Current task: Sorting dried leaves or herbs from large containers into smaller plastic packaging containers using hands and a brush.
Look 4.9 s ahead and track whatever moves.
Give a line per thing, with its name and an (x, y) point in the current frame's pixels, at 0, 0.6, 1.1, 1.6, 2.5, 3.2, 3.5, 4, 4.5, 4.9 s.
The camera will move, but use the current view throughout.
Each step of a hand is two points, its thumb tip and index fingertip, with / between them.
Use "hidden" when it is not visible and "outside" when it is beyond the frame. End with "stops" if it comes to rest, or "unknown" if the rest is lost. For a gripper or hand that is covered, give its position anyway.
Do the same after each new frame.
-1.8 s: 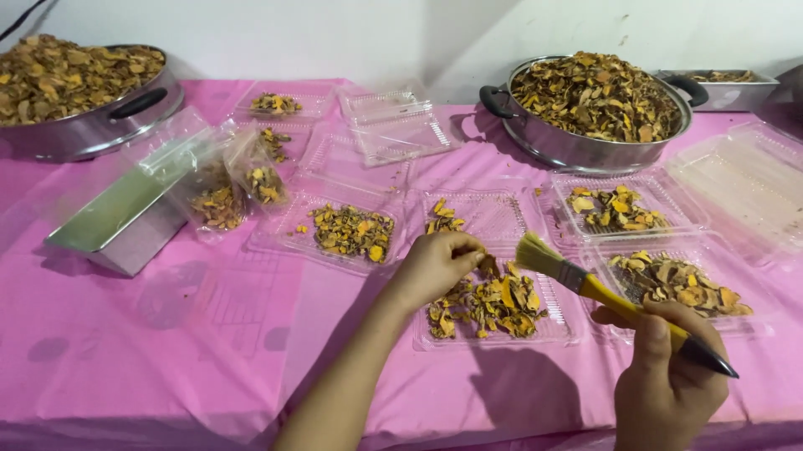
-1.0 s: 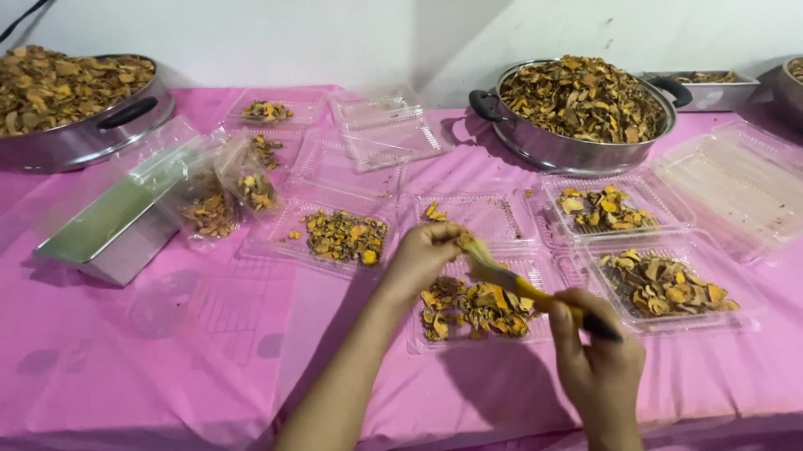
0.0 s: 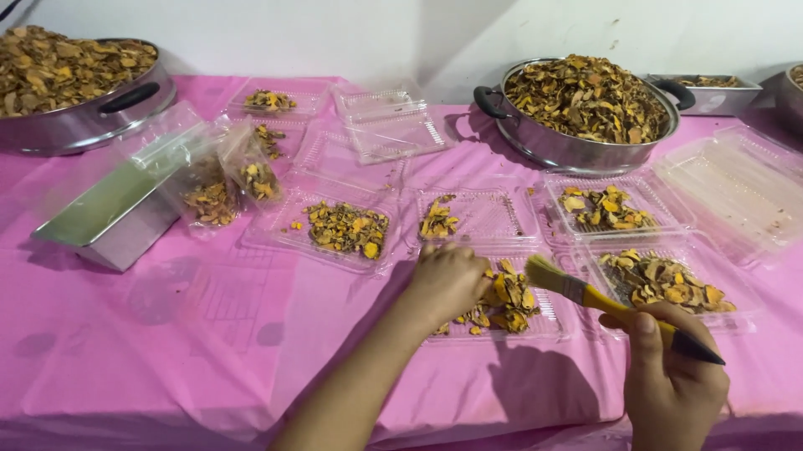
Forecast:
yellow-handled brush: (615, 307) (593, 293) (565, 300) (557, 303) (540, 293) (523, 305) (568, 308) (600, 311) (583, 298) (544, 303)
left hand: (487, 287)/(480, 281) (477, 255)/(480, 266) (474, 238)/(477, 253) (435, 222)/(442, 194) (470, 243)/(476, 235) (451, 218)/(458, 221) (463, 215)/(446, 193) (457, 285)/(461, 298) (483, 244)/(483, 252) (473, 251)/(479, 252)
right hand: (646, 315)/(644, 311) (620, 308)/(611, 304) (594, 309)/(588, 305) (587, 311)/(585, 304) (567, 308)/(564, 301) (542, 310)/(546, 298) (593, 317)/(595, 308) (633, 319)/(631, 314) (604, 318)/(602, 313) (571, 315)/(571, 308)

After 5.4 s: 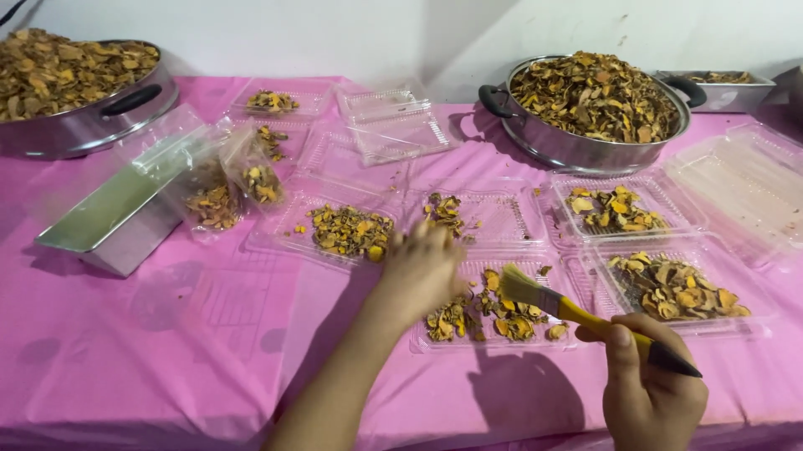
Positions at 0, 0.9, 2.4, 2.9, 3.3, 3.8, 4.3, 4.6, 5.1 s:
yellow-handled brush: (590, 319) (552, 312) (578, 318) (563, 324) (579, 329) (546, 331) (565, 314) (572, 327) (615, 330)
left hand: (466, 290)/(458, 262) (484, 256)/(489, 242) (477, 254)/(487, 245) (431, 246)/(446, 220) (422, 300)/(439, 307) (481, 270)/(487, 268) (477, 266)/(483, 260) (450, 226)/(459, 208) (474, 300)/(468, 301)
right hand: (621, 330)/(616, 322) (586, 317)/(585, 311) (601, 333)/(602, 319) (590, 333)/(590, 323) (607, 334)/(606, 326) (574, 332)/(574, 324) (578, 329)/(572, 322) (602, 332)/(602, 322) (647, 334)/(640, 327)

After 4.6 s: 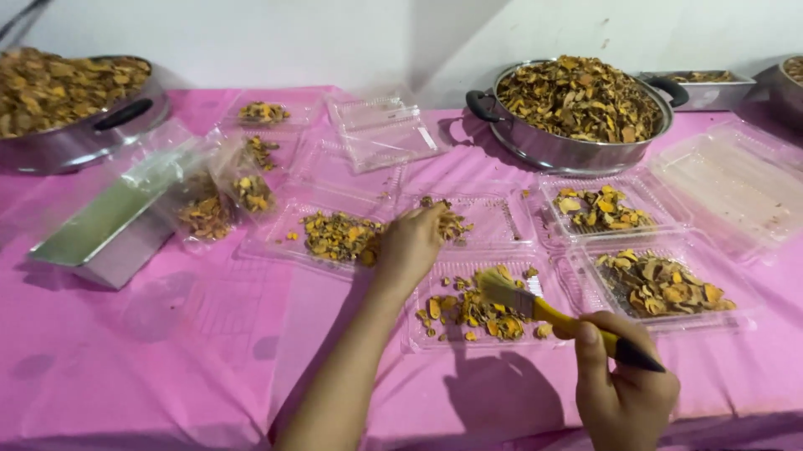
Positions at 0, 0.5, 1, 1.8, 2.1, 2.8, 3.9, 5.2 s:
yellow-handled brush: (562, 322) (603, 324) (579, 318) (582, 325) (591, 324) (575, 322) (625, 322) (574, 313)
dried herb slice: hidden hidden hidden hidden hidden hidden (498, 262) (474, 270)
left hand: (442, 226)/(450, 209) (467, 299)/(461, 301) (473, 263)/(483, 258) (447, 311)/(437, 297) (451, 299)/(440, 310) (478, 270)/(480, 270) (498, 275)/(500, 279) (460, 275)/(490, 225)
right hand: (591, 327)/(591, 317) (634, 327)/(628, 320) (602, 330)/(601, 319) (610, 329)/(607, 323) (622, 327)/(614, 321) (600, 339)/(602, 324) (661, 336)/(657, 329) (586, 327)/(575, 322)

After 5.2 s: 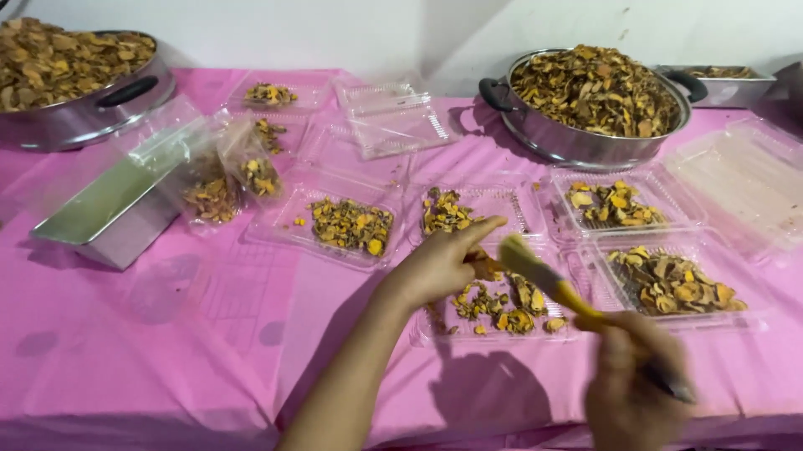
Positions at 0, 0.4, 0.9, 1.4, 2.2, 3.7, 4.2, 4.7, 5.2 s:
yellow-handled brush: (590, 312) (630, 336) (672, 353) (670, 354) (575, 321) (567, 285) (594, 321) (603, 327) (603, 328)
clear plastic clamshell container with dried slices: (484, 262) (484, 262) (484, 262) (484, 262) (484, 262) (491, 246) (492, 281) stops
left hand: (473, 270)/(505, 220) (451, 229)/(467, 203) (503, 297)/(512, 297) (505, 331)/(505, 309) (487, 261)/(495, 230) (452, 232)/(473, 212) (464, 234)/(476, 208) (467, 311)/(457, 281) (443, 310)/(437, 303)
right hand: (602, 326)/(590, 320) (667, 339)/(662, 331) (717, 347)/(712, 346) (718, 350)/(710, 350) (606, 319)/(600, 317) (593, 298)/(586, 288) (624, 341)/(614, 326) (637, 343)/(629, 329) (640, 342)/(631, 330)

